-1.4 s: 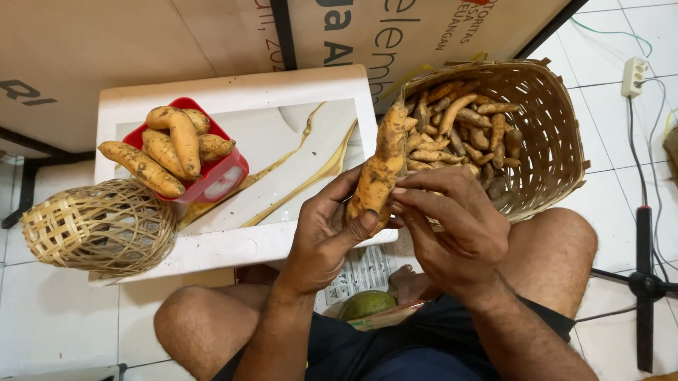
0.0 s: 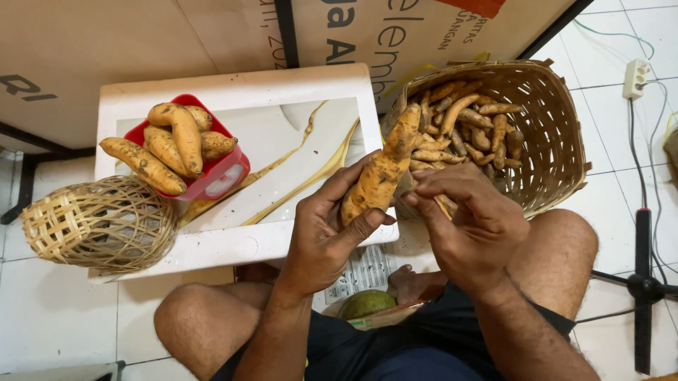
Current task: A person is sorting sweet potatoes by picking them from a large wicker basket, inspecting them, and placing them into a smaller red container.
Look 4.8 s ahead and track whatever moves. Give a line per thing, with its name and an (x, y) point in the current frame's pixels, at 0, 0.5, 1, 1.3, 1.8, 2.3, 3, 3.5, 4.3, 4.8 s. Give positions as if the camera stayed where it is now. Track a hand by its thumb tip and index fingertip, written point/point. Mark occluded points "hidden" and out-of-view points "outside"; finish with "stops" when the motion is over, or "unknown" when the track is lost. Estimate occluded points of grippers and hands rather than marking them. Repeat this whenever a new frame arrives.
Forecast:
tapered dirty orange sweet potato: (381, 170) (385, 176) (385, 179) (392, 184) (396, 189) (396, 188) (396, 189) (397, 188) (395, 184) (383, 180)
left hand: (384, 217)/(378, 157) (390, 219)/(383, 161) (393, 217)/(381, 164) (396, 224)/(390, 171) (403, 228)/(390, 179) (399, 227)/(388, 179) (401, 224)/(387, 181) (400, 225)/(388, 181) (400, 220)/(386, 179) (388, 223)/(376, 179)
right hand: (407, 201)/(423, 191) (405, 197)/(414, 188) (409, 195)/(425, 195) (426, 183)/(444, 134) (436, 182)/(440, 147) (440, 188)/(438, 152) (435, 184)/(432, 149) (436, 185)/(434, 151) (450, 168)/(443, 150) (435, 171)/(444, 158)

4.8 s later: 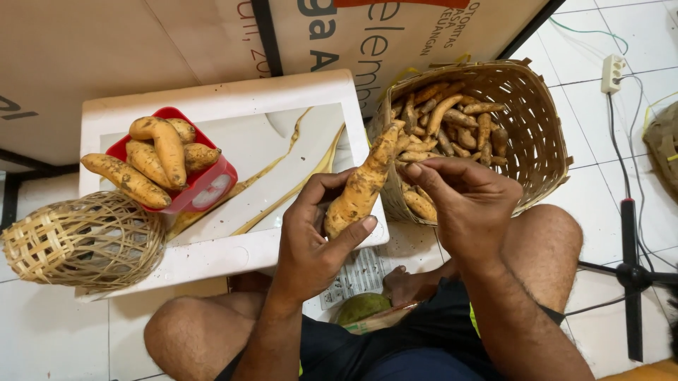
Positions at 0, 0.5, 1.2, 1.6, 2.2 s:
tapered dirty orange sweet potato: (363, 183) (362, 192) (327, 203) (318, 199) (320, 205)
left hand: (370, 225)/(357, 183) (369, 231)/(358, 188) (334, 235)/(331, 182) (324, 228)/(318, 182) (328, 233)/(324, 186)
right hand: (415, 172)/(423, 159) (400, 179)/(399, 179) (379, 181)/(379, 176) (394, 176)/(388, 174) (382, 185)/(373, 179)

